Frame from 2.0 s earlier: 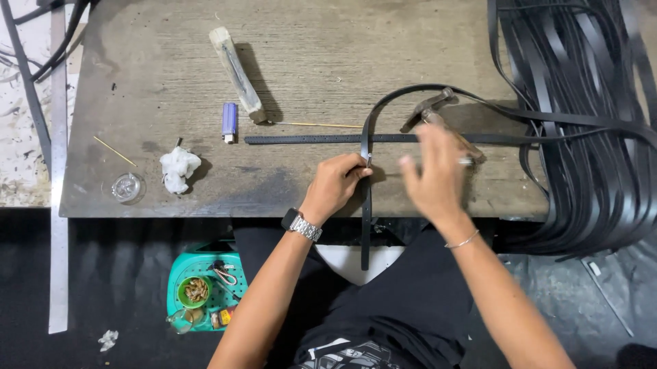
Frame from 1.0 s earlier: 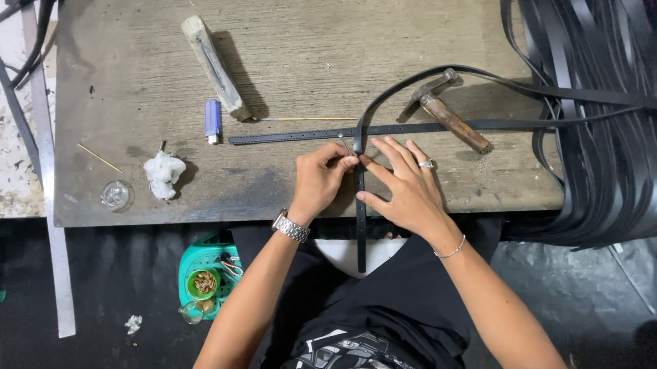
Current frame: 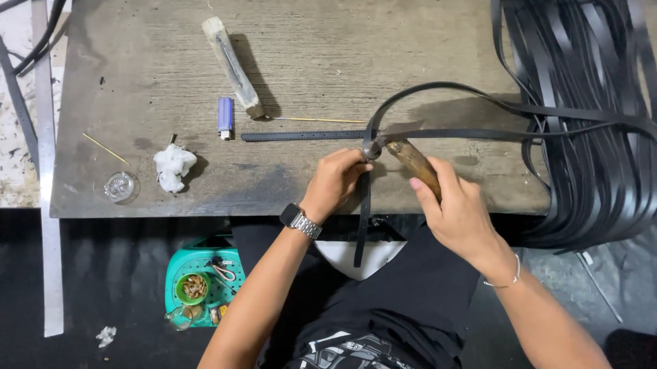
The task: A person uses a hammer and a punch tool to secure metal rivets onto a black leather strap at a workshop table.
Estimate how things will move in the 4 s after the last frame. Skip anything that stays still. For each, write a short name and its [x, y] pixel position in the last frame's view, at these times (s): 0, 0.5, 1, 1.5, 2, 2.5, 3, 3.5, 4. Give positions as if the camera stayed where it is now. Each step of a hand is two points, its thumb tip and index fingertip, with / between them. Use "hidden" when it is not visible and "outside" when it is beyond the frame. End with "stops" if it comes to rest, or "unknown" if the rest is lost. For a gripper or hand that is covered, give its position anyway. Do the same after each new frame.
wooden-handled hammer: [412, 161] [433, 152] [444, 127] [444, 127] [444, 127] [444, 127] [443, 123] [411, 180] [441, 141]
thin metal punch tool: [366, 160] [371, 158] [369, 157] [354, 148] [361, 161] [361, 164] [360, 162] [361, 167] [366, 172]
left hand: [370, 166]/[364, 170] [369, 164]/[366, 168] [371, 166]/[366, 166] [364, 157]/[358, 161] [369, 167]/[362, 167] [371, 173]/[363, 171] [369, 177]/[370, 174] stops
right hand: [415, 181]/[422, 164] [433, 171]/[446, 149] [369, 180]/[377, 141] [361, 196]/[367, 157] [362, 196]/[369, 155] [361, 197]/[368, 156] [442, 139]/[458, 130] [416, 198]/[422, 198] [438, 157]/[449, 150]

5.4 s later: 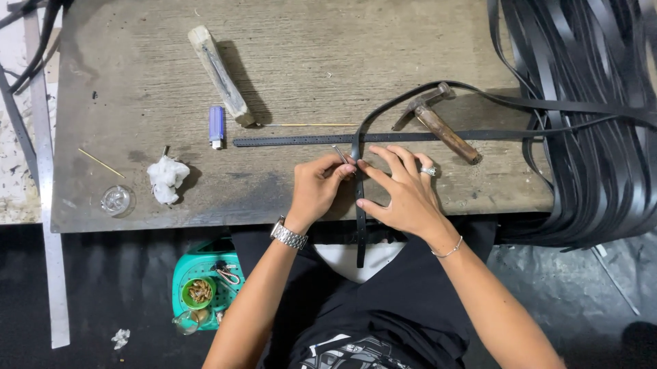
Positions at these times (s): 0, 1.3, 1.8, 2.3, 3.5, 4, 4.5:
wooden-handled hammer: [439, 127] [439, 127] [440, 120] [412, 174] [437, 128] stops
thin metal punch tool: [342, 158] [355, 167] [359, 168] [361, 176] [360, 171] [343, 157] [346, 159]
left hand: [352, 164]/[353, 161] [363, 174]/[363, 170] [362, 177]/[364, 174] [363, 180]/[367, 176] [359, 176]/[365, 169] [353, 163]/[355, 162] [355, 166]/[357, 163]
right hand: [359, 202]/[361, 168] [357, 202]/[360, 165] [445, 133]/[458, 120] [414, 197]/[422, 180] [359, 197]/[360, 155] [353, 208]/[363, 175] [353, 208]/[358, 170]

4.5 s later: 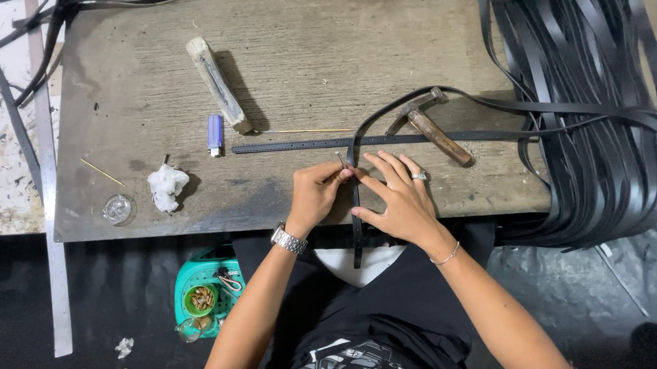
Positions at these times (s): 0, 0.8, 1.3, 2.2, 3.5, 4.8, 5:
wooden-handled hammer: [432, 131] [433, 122] [402, 172] [433, 136] [433, 136] [394, 173] [419, 166]
thin metal punch tool: [343, 163] [351, 169] [354, 172] [351, 172] [342, 160] [354, 171] [354, 167]
right hand: [350, 212]/[355, 174] [436, 136]/[447, 131] [406, 190]/[412, 182] [357, 189]/[359, 155] [350, 203]/[359, 176] [402, 194]/[409, 182] [424, 196]/[431, 181]

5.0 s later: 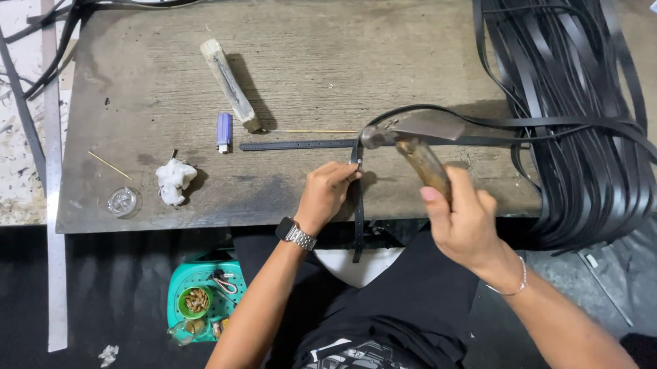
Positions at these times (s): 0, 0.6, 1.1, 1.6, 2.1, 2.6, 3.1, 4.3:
wooden-handled hammer: [423, 163] [434, 134] [437, 137] [437, 137] [437, 137] [437, 137] [437, 128] [422, 136]
thin metal punch tool: [358, 167] [358, 166] [333, 153] [340, 156] [343, 157] [352, 163] [354, 163] [357, 165]
left hand: [355, 174]/[360, 169] [353, 173]/[360, 166] [343, 160]/[347, 157] [350, 165]/[351, 161] [352, 164]/[354, 160] [354, 170]/[359, 164] stops
right hand: [427, 191]/[433, 178] [442, 153]/[444, 132] [354, 198]/[362, 166] [354, 211]/[360, 175] [354, 211]/[361, 175] [375, 193]/[368, 170] [446, 138]/[446, 140] [424, 155]/[430, 134]

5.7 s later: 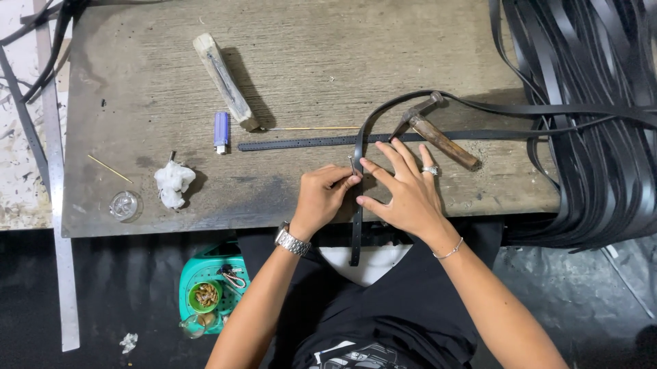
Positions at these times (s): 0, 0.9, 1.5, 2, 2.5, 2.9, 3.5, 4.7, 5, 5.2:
wooden-handled hammer: [435, 137] [434, 131] [406, 177] [434, 149] [435, 137] stops
thin metal punch tool: [353, 168] [359, 174] [362, 179] [361, 177] [332, 159] [290, 159] [255, 154] [249, 158] [244, 161] [243, 161]
left hand: [359, 177]/[360, 173] [357, 183]/[362, 176] [353, 185]/[363, 181] [355, 184]/[362, 179] [339, 166]/[346, 170] [299, 164]/[309, 166] [261, 155]/[271, 156] [258, 159]/[265, 156] [251, 158]/[257, 158] [247, 159]/[255, 157]
right hand: [355, 200]/[362, 162] [436, 147]/[452, 133] [415, 200]/[421, 191] [434, 166]/[444, 155] [357, 202]/[361, 170] [354, 213]/[359, 170] [341, 197]/[346, 161] [320, 144]/[322, 129] [321, 128]/[327, 126] [319, 122]/[326, 118]

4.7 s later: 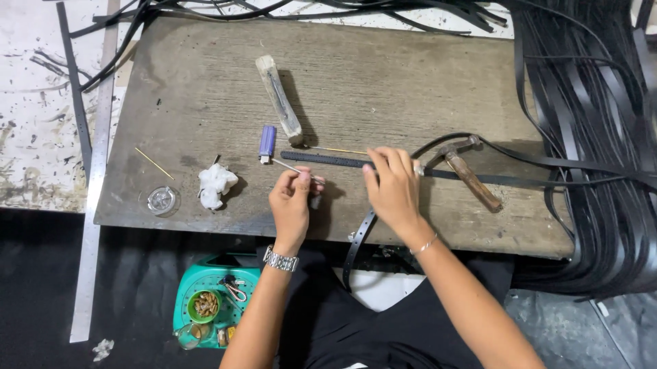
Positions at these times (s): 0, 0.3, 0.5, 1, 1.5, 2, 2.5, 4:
long thin wooden skewer: [352, 152] [356, 151] [361, 155] [374, 166] [374, 168] [373, 170] [371, 174] [375, 177]
left hand: [306, 172]/[311, 170] [298, 170]/[302, 171] [294, 170]/[300, 170] [286, 170]/[296, 171] [289, 170]/[297, 170] [289, 169]/[297, 170] [291, 169]/[298, 170] [300, 171]/[302, 171]
right hand: [366, 166]/[369, 153] [363, 152]/[369, 151] [366, 146]/[372, 144] [353, 167]/[344, 163] [353, 167]/[344, 165] [351, 168]/[344, 165] [347, 170]/[340, 167] [346, 170]/[338, 168]

